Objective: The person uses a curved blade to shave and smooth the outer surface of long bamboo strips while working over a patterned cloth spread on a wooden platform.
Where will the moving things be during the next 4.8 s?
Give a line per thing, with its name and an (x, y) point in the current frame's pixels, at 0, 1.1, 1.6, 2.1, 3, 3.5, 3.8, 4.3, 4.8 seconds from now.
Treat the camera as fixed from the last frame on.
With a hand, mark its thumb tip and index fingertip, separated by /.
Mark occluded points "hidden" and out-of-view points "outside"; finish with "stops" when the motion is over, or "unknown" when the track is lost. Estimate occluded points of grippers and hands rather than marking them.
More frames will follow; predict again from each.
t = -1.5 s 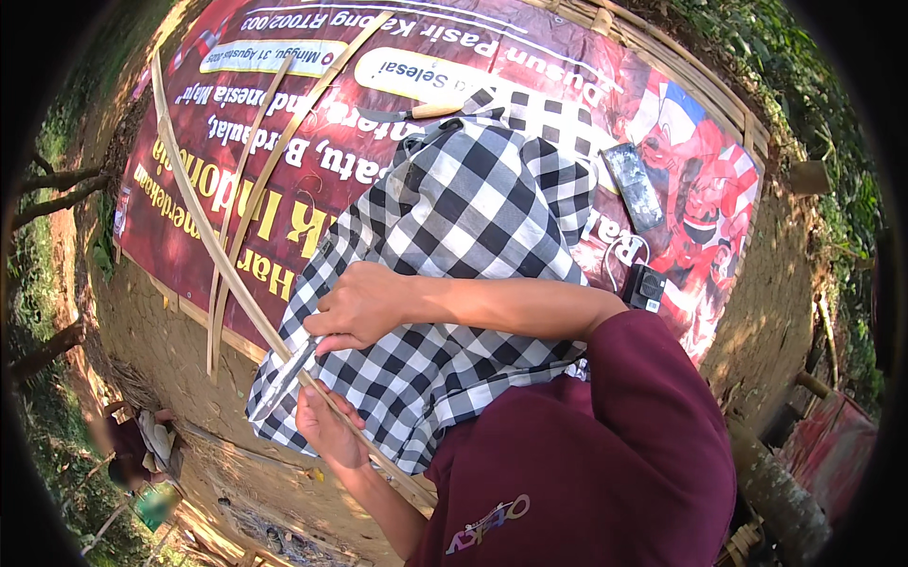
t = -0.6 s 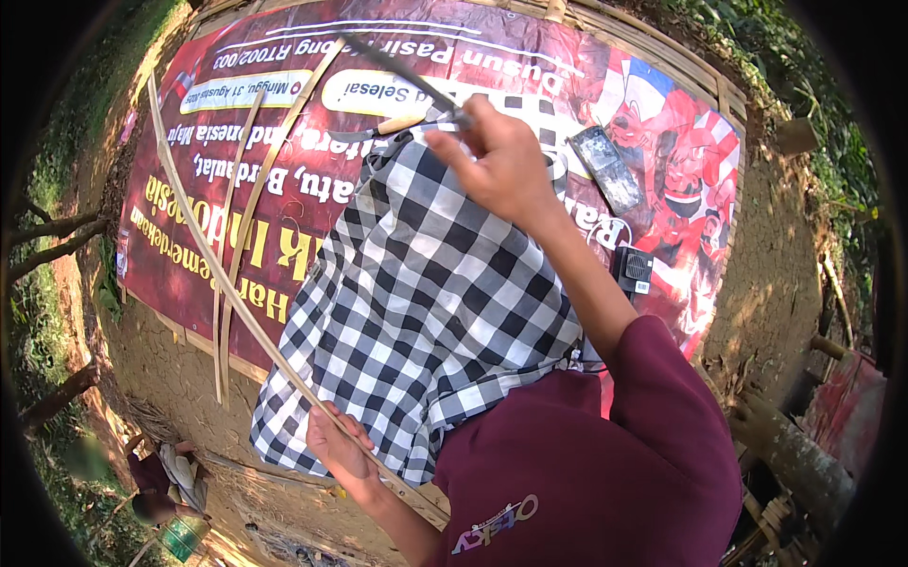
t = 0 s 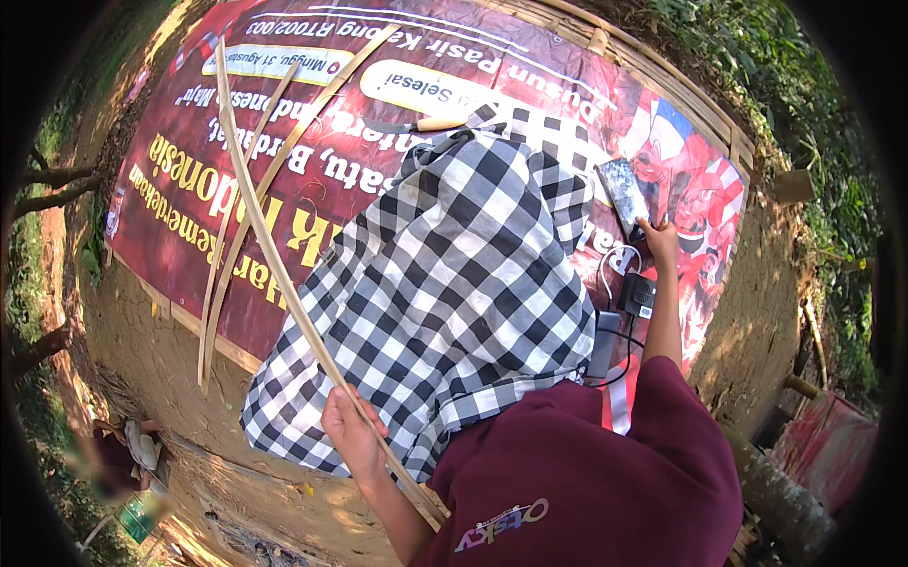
long wide bamboo strip: (291, 295) (268, 284) (294, 330) (317, 337) (303, 330) (304, 307) (295, 305) (294, 310) (275, 311)
dark-bladed whittling knife: (627, 213) hidden (313, 351) (330, 348) (321, 303) (318, 300) (312, 305) (434, 60) (360, 78)
left hand: (333, 387)/(356, 395) (332, 386)/(356, 394) (325, 374)/(352, 372) (368, 377)/(373, 369) (344, 358)/(349, 365) (366, 350)/(354, 354) (368, 356)/(360, 361) (375, 367)/(367, 382) (368, 267)/(313, 244)
right hand: (639, 216)/(659, 235) (562, 127)/(572, 142) (323, 348)/(341, 332) (340, 345)/(357, 330) (335, 301)/(345, 295) (345, 309)/(331, 298) (342, 312)/(334, 299) (444, 101)/(458, 84) (396, 110)/(417, 95)

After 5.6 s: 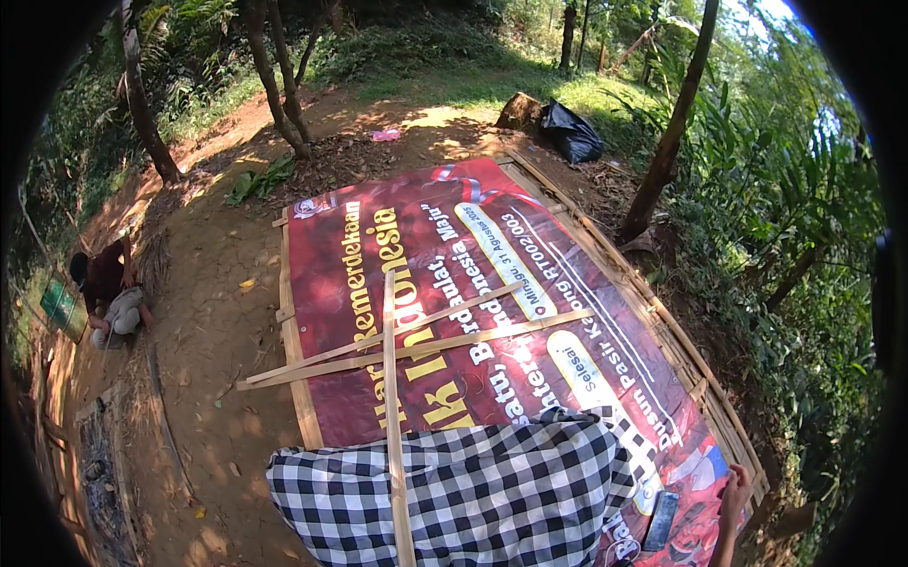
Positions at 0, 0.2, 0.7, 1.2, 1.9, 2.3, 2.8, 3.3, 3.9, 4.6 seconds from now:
long wide bamboo strip: (393, 411) (393, 411) (393, 411) (393, 411) (393, 411) (393, 411) (397, 438) (418, 445) (421, 397) (436, 414)
dark-bladed whittling knife: hidden hidden hidden hidden (325, 439) (541, 370) (457, 423) (437, 440) (414, 463) (436, 462)
left hand: (248, 541)/(245, 554) (288, 562)/outside outside outside (378, 453)/(361, 463) (472, 444)/(448, 402) (420, 468)/(404, 464) (429, 493)/(431, 502) (415, 473)/(422, 484) (420, 438)/(435, 461)
right hand: (733, 478)/(727, 475) (718, 566)/(725, 565) (698, 511)/(704, 515) (685, 462)/(690, 466) (659, 419)/(665, 410) (532, 392)/(534, 383) (465, 437)/(463, 426) (446, 451)/(451, 445) (431, 472)/(443, 470) (446, 477)/(459, 469)

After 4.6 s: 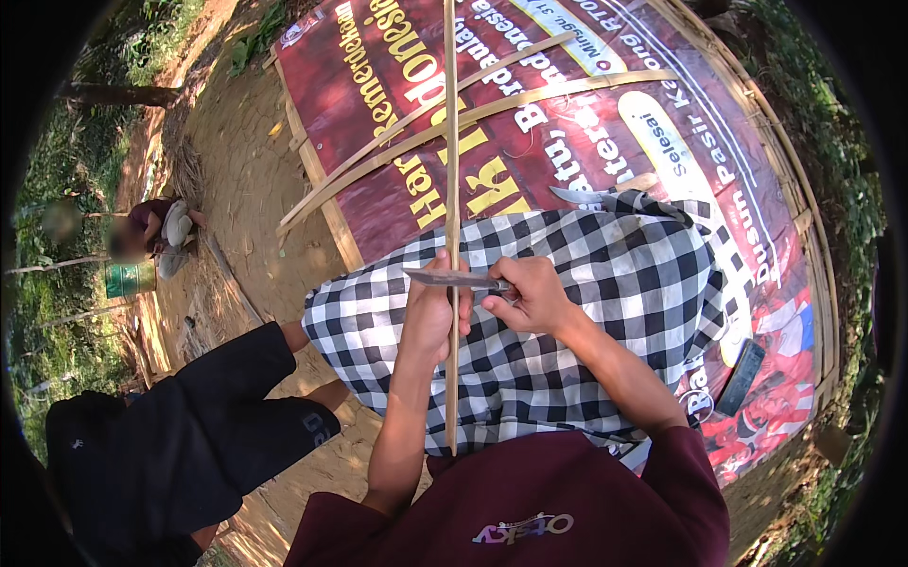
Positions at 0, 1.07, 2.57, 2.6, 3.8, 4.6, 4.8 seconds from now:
long wide bamboo strip: (453, 213) (481, 271) (701, 203) (697, 203) (568, 65) (498, 90) (500, 91)
dark-bladed whittling knife: (465, 279) (498, 240) (613, 317) (610, 315) (638, 210) (602, 214) (616, 223)
left hand: (438, 248)/(464, 278) (475, 331)/(481, 343) (617, 288)/(611, 321) (616, 287)/(609, 319) (569, 165)/(578, 200) (557, 159)/(554, 198) (556, 192)/(550, 233)
right hand: (479, 300)/(499, 286) (489, 248)/(509, 256) (626, 335)/(651, 343) (624, 333)/(649, 341) (641, 224)/(656, 247) (632, 191)/(658, 222) (814, 190)/(800, 229)

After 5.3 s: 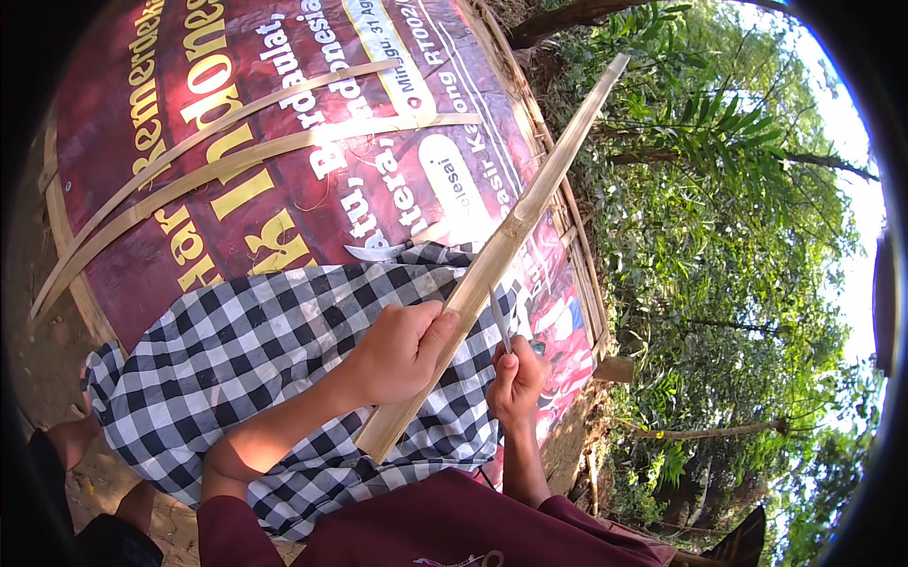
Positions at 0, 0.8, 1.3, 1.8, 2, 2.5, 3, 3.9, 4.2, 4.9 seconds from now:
long wide bamboo strip: (508, 238) (516, 248) (632, 378) (601, 333) (588, 353) (394, 326) (338, 291) hidden hidden hidden
dark-bladed whittling knife: (502, 323) (456, 308) (560, 348) (631, 375) (596, 357) (409, 341) (354, 337) hidden hidden hidden
left hand: (457, 315)/(433, 342) (461, 334)/(449, 356) (513, 446)/(477, 446) (484, 428)/(477, 421) (469, 452)/(458, 445) (382, 484)/(370, 472) (332, 451)/(321, 442) unknown
right hand: (503, 346)/(504, 361) (477, 329)/(495, 343) (650, 373)/(625, 379) (617, 398)/(597, 403) (591, 386)/(567, 387) (427, 368)/(432, 376) (369, 355)/(385, 360) unknown

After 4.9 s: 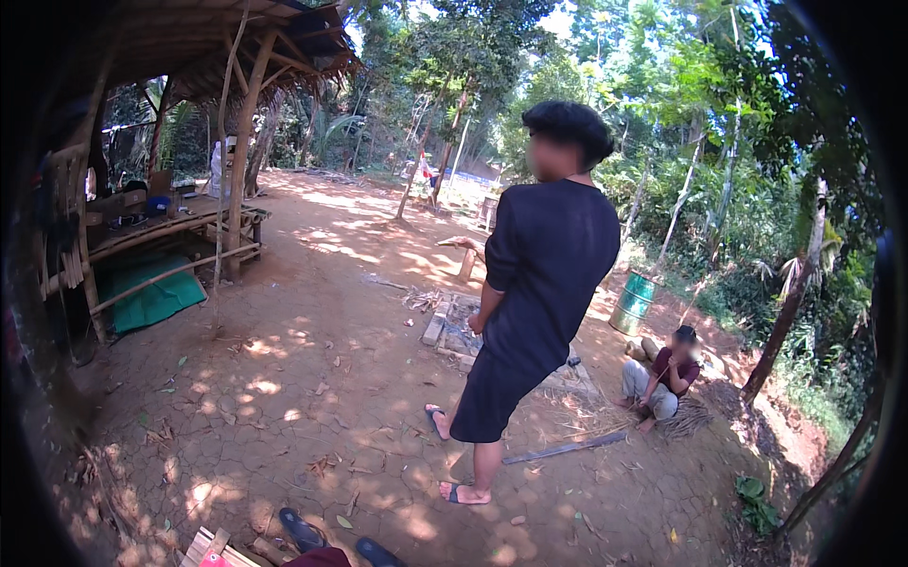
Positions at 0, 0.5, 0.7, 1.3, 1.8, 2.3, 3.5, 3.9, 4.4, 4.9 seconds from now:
right hand: (651, 271)/(662, 293) (653, 520)/(655, 535) outside unknown

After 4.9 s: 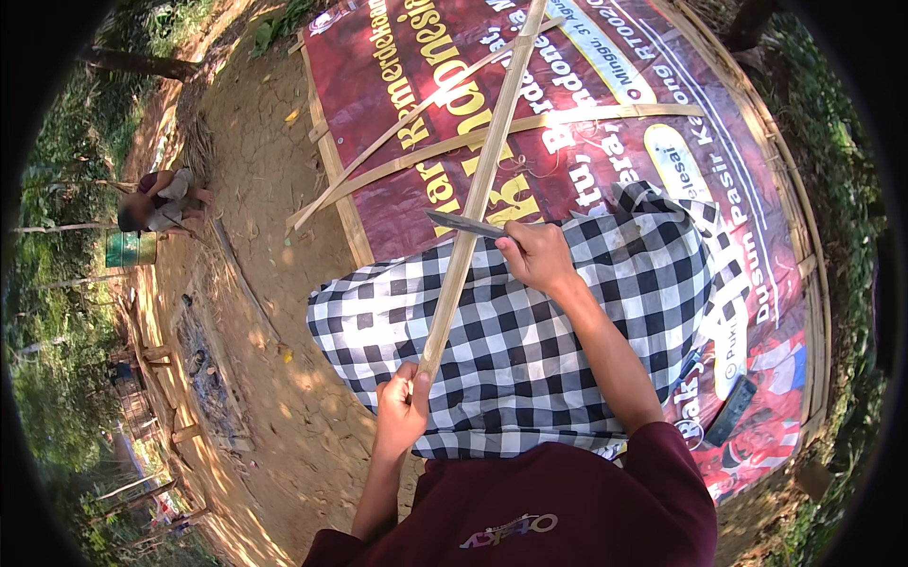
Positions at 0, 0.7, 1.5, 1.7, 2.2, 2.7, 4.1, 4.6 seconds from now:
long wide bamboo strip: (478, 198) (539, 253) (466, 195) (477, 198) (393, 221) (395, 225) (387, 229) (395, 245)
dark-bladed whittling knife: (475, 227) (478, 199) (481, 164) (496, 165) (383, 301) (402, 274) (397, 265) (522, 160)
left hand: (425, 372)/(425, 387) (414, 428)/(412, 440) (439, 380)/(425, 384) (453, 381)/(446, 375) (398, 336)/(415, 335) (400, 339)/(406, 340) (397, 353)/(400, 347) (403, 385)/(411, 373)
right hand: (498, 234)/(517, 239) (605, 145)/(589, 165) (457, 218)/(461, 210) (465, 216)/(460, 218) (412, 305)/(435, 288) (416, 286)/(452, 273) (426, 273)/(450, 268) (527, 175)/(538, 195)

